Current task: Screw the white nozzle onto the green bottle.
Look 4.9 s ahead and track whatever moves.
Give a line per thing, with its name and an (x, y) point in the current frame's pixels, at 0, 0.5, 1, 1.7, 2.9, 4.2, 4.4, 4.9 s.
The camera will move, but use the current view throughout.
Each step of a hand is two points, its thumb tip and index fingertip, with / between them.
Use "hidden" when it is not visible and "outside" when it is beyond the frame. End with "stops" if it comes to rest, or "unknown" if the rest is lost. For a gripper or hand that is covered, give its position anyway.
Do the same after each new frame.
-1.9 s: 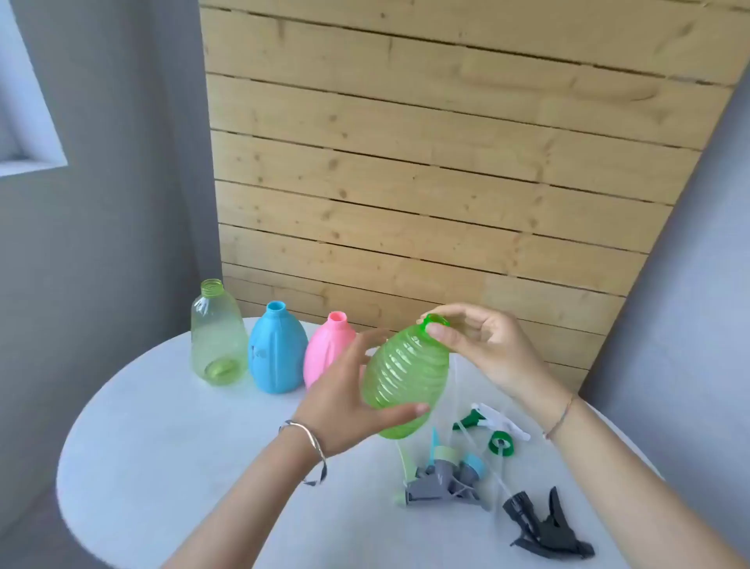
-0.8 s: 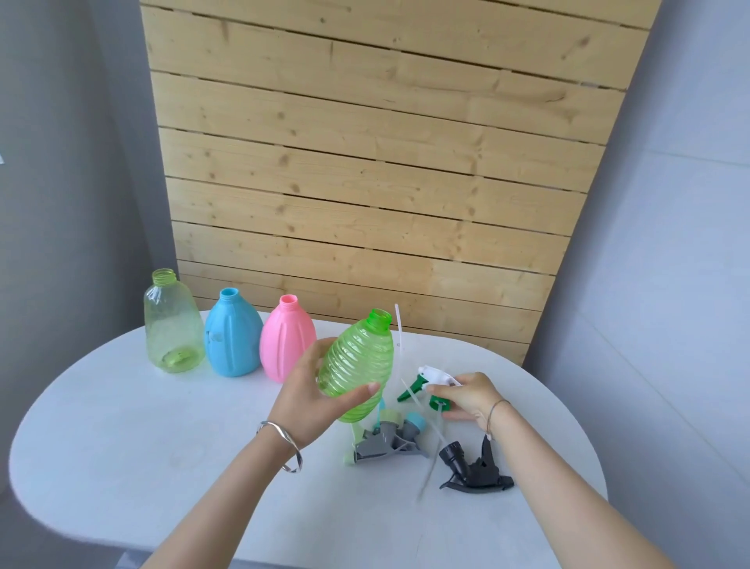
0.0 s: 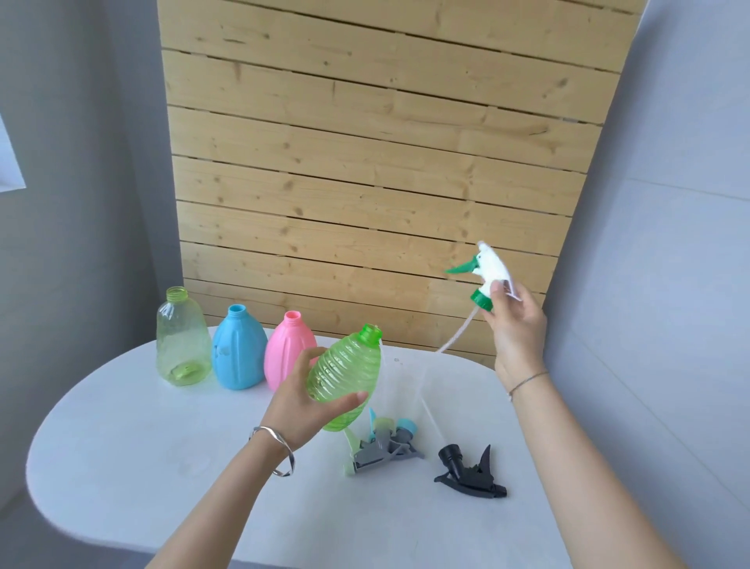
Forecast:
ribbed green bottle: (346, 374) (323, 382) (313, 386) (290, 373) (294, 374) (286, 363) (289, 362) (319, 347)
white nozzle with green trigger: (489, 270) (456, 248) (372, 308) (356, 309) (367, 312) (369, 306) (372, 306) (378, 288)
left hand: (366, 396)/(334, 351) (346, 406)/(313, 355) (325, 394)/(312, 353) (263, 354)/(293, 359) (292, 374)/(300, 362) (268, 359)/(283, 346) (270, 358)/(281, 346) (263, 349)/(261, 350)
right hand: (495, 282)/(491, 279) (460, 264)/(458, 253) (354, 345)/(351, 330) (338, 338)/(331, 331) (341, 336)/(337, 334) (338, 333)/(335, 328) (340, 330)/(336, 328) (346, 313)/(353, 303)

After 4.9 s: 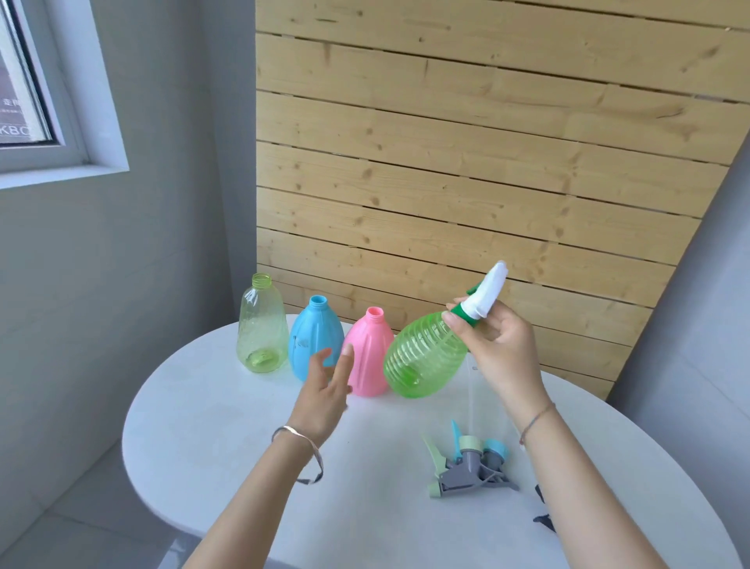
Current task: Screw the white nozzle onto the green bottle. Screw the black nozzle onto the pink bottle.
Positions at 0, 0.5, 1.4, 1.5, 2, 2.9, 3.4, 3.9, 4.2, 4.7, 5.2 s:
ribbed green bottle: (425, 354) (424, 370) (421, 375) (422, 375) (440, 394) stops
white nozzle with green trigger: (486, 291) (441, 307) stops
pink bottle: (369, 353) (369, 353) (369, 353) (369, 353) (369, 353) (397, 422) (427, 453) (478, 478) (492, 465) (404, 402) (352, 399)
black nozzle: (544, 514) (544, 514) (544, 514) (544, 514) (544, 514) (544, 514) (544, 514) (544, 514) (567, 470) (546, 353) (507, 373)
left hand: (349, 347)/(342, 346) (341, 358)/(334, 346) (342, 360)/(339, 349) (342, 361)/(339, 350) (337, 358)/(332, 348) (410, 442)/(381, 372) (413, 460)/(385, 387) (449, 480)/(417, 396) (460, 466)/(426, 390) (398, 414)/(357, 360) (360, 420)/(322, 355)
right hand: (445, 316)/(453, 305) (418, 336)/(426, 326) (412, 348)/(424, 327) (413, 349)/(425, 326) (376, 306)/(389, 267) (437, 360)/(438, 349) (474, 476)/(465, 426) (551, 544)/(525, 458) (555, 485)/(558, 434) (569, 329)/(522, 327) (519, 336)/(469, 344)

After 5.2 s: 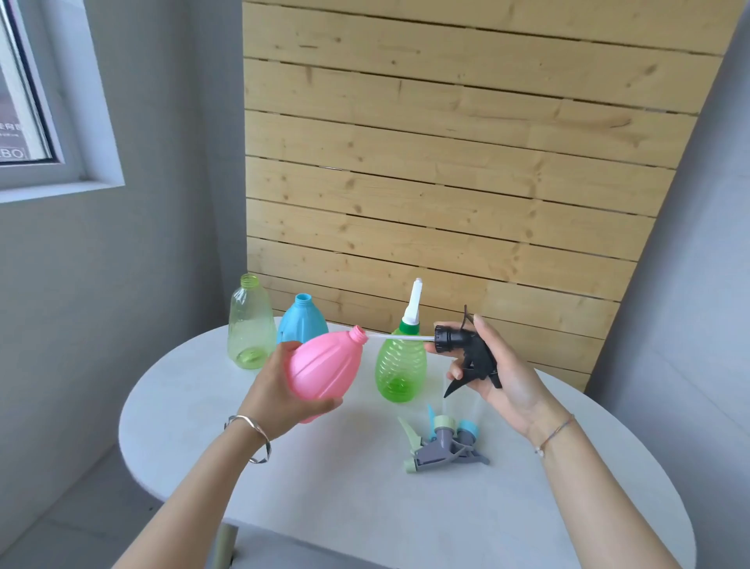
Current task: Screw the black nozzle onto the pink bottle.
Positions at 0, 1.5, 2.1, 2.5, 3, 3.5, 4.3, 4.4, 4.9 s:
pink bottle: (325, 368) (366, 371) (365, 367) (370, 373) (371, 362) (366, 365) (371, 367) (375, 386) (387, 388)
black nozzle: (471, 353) (451, 339) (452, 313) (451, 312) (458, 312) (452, 315) (456, 309) stops
left hand: (340, 402)/(305, 345) (355, 369)/(352, 341) (351, 360)/(359, 347) (326, 341)/(364, 358) (347, 349)/(364, 347) (323, 334)/(364, 350) (346, 361)/(367, 353) (357, 389)/(378, 376) (382, 399)/(387, 374)
right hand: (474, 315)/(434, 326) (430, 334)/(437, 331) (408, 318)/(411, 312) (410, 325)/(410, 318) (417, 321)/(415, 315) (410, 323)/(410, 317) (420, 322)/(413, 306) (419, 327)/(407, 309) (422, 326)/(411, 315)

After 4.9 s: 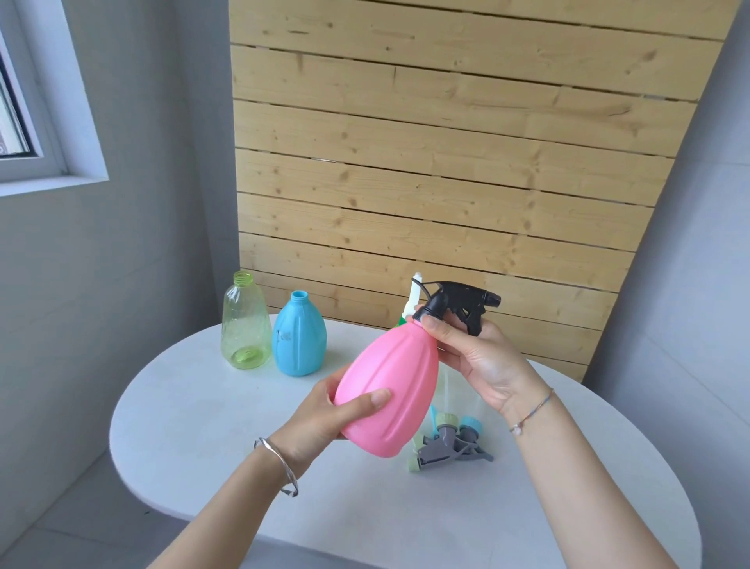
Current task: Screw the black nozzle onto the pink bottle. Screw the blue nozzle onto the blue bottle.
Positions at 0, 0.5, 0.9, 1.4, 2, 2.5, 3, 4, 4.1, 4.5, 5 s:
pink bottle: (389, 387) (326, 346) (312, 332) (339, 351) (346, 353) (347, 354) (348, 351) (347, 341) stops
black nozzle: (459, 303) (357, 255) (343, 256) (351, 284) stops
blue bottle: (299, 336) (299, 336) (299, 336) (299, 336) (299, 336) (299, 336) (299, 336) (280, 347) (292, 356) (353, 391) (387, 398)
left hand: (385, 400)/(389, 372) (333, 369)/(311, 320) (330, 367)/(287, 303) (310, 360)/(282, 328) (293, 350)/(269, 328) (289, 348)/(269, 329) (288, 347)/(269, 329) (295, 353)/(264, 308) (306, 377)/(287, 322) (363, 412)/(348, 358) (400, 420)/(384, 367)
right hand: (425, 324)/(413, 311) (395, 265)/(417, 241) (334, 228)/(364, 238) (338, 283)/(356, 270) (344, 287)/(360, 276) (346, 285)/(363, 274) (348, 280)/(368, 272) (286, 306)/(294, 295) (308, 311)/(318, 301) (442, 382)/(445, 365) (464, 469)/(455, 419)

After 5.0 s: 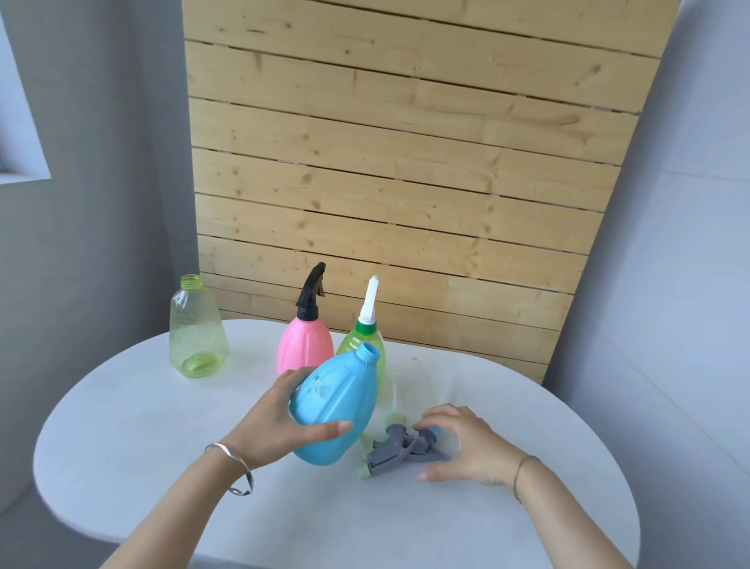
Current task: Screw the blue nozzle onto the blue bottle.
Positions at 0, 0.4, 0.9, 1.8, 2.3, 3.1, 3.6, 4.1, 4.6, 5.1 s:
blue bottle: (335, 404) (343, 404) (336, 393) (338, 404) (327, 368) (333, 361) (331, 374) (331, 366) (320, 366) (279, 352)
gray nozzle with blue trigger: (425, 443) (438, 434) (483, 292) (393, 320) (412, 315) (420, 317) (412, 316) (418, 314) (401, 298) (338, 266)
left hand: (346, 426)/(333, 371) (356, 424)/(346, 375) (352, 415)/(334, 366) (349, 424)/(340, 370) (306, 346)/(319, 350) (302, 349)/(319, 342) (300, 346)/(327, 354) (301, 346)/(316, 339) (297, 347)/(315, 348) (244, 323)/(295, 349)
right hand: (417, 472)/(411, 422) (441, 443)/(436, 420) (493, 308)/(470, 306) (374, 354)/(368, 336) (379, 342)/(380, 324) (392, 335)/(390, 328) (385, 338)/(385, 325) (390, 334)/(389, 323) (370, 328)/(370, 314) (304, 298)/(305, 295)

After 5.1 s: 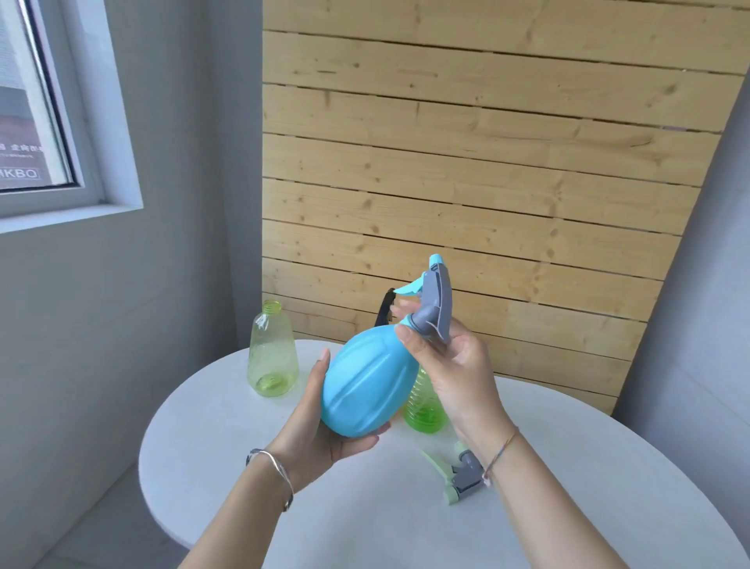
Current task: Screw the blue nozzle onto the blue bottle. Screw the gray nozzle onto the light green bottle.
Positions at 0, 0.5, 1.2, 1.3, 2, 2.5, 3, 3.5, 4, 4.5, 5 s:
blue bottle: (369, 380) (300, 352) (276, 339) (274, 338) (314, 369) stops
gray nozzle with blue trigger: (432, 299) (336, 261) (290, 257) (293, 259) (323, 301) stops
clear light green bottle: (272, 351) (272, 351) (272, 351) (272, 351) (272, 351) (272, 351) (272, 351) (272, 351) (263, 356) (318, 391) (382, 413)
left hand: (334, 350)/(376, 376) (259, 328)/(311, 344) (236, 321)/(282, 336) (241, 333)/(270, 349) (234, 346)/(238, 352) (232, 346)/(234, 350) (230, 347)/(234, 351) (226, 347)/(230, 351) (232, 337)/(215, 339) (345, 406)/(314, 354) (419, 438)/(391, 391)
right hand: (398, 330)/(401, 326) (309, 296)/(307, 282) (284, 255)/(270, 276) (288, 256)/(276, 278) (315, 303)/(308, 319) (312, 307)/(311, 317) (310, 306)/(313, 313) (298, 290)/(322, 276) (243, 322)/(240, 308) (378, 349)/(383, 342) (457, 498)/(446, 457)

